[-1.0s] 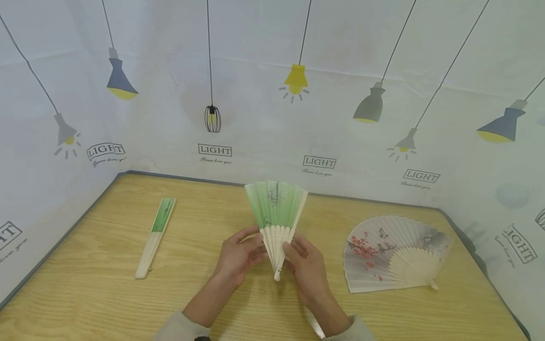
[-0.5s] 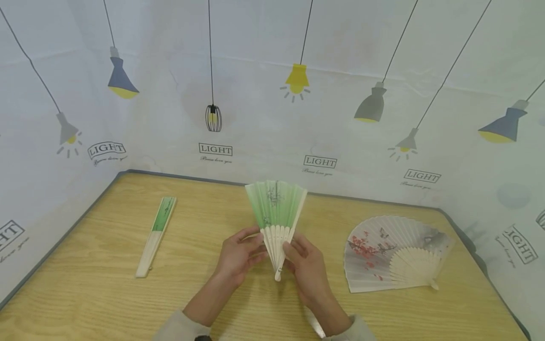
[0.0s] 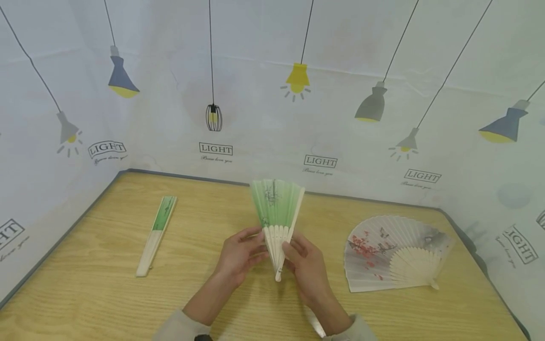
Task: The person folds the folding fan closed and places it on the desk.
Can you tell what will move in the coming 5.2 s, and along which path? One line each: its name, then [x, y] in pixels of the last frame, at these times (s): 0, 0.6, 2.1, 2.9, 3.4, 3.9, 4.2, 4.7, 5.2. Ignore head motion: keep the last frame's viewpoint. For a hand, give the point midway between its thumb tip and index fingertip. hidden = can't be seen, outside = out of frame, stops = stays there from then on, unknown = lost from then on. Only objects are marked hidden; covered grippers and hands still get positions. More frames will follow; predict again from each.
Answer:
green folding fan: [278, 224] [278, 225] [277, 228] [276, 230] [275, 230] [275, 230] [275, 230] [275, 232] [270, 234]
right hand: [283, 232] [283, 231] [281, 233] [280, 235] [278, 235] [277, 235] [277, 235] [276, 234] [272, 235]

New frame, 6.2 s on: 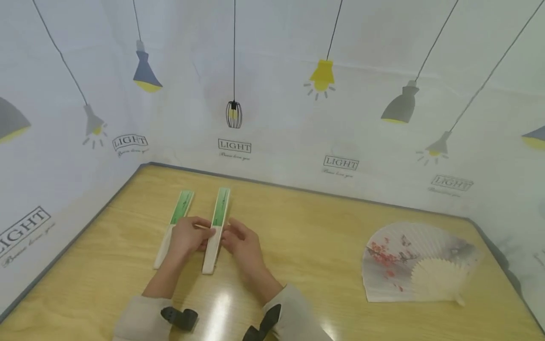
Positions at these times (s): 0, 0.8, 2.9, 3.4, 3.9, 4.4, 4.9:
white folding fan with red blossoms: [419, 261] [419, 261] [419, 261] [427, 264] [415, 252] [401, 239] [382, 229]

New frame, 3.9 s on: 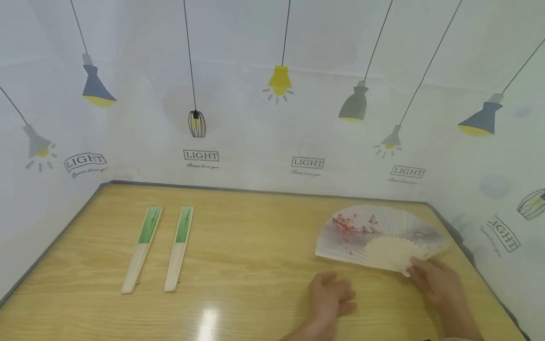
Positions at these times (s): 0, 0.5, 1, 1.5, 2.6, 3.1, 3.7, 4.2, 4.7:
white folding fan with red blossoms: [378, 239] [363, 228] [346, 221] [324, 211] [315, 215] [314, 216] [313, 218] [312, 220] [310, 222]
left hand: [341, 272] [318, 249] [301, 234] [283, 227] [275, 223] stops

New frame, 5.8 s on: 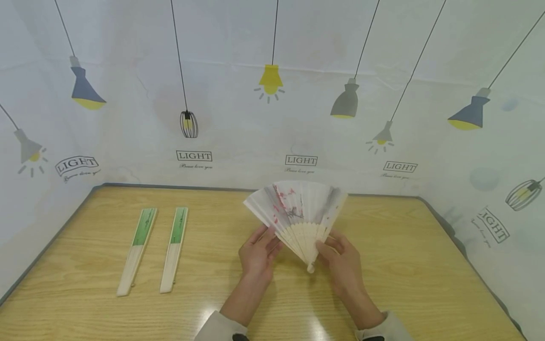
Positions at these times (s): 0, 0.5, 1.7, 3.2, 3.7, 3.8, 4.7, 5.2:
right hand: [319, 232] [318, 231] [316, 233] [310, 234] [310, 234] [310, 234] stops

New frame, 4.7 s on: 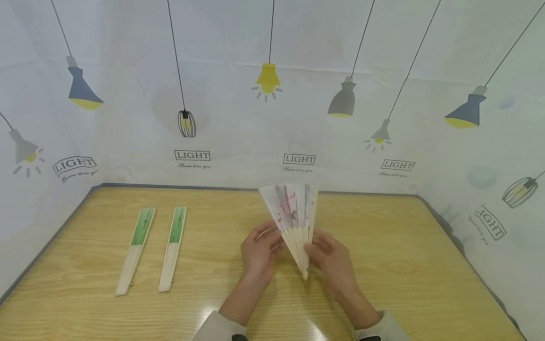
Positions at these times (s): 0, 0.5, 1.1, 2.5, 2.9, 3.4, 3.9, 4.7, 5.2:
white folding fan with red blossoms: [295, 227] [294, 228] [294, 230] [295, 230] [297, 231] [295, 233] [295, 235] [292, 235] [262, 235]
left hand: [278, 223] [279, 223] [280, 224] [287, 229] [288, 228] [287, 228] [290, 230] [290, 230] [260, 230]
right hand: [305, 233] [304, 234] [302, 235] [299, 234] [299, 236] [298, 235] [297, 235] [294, 234] [269, 234]

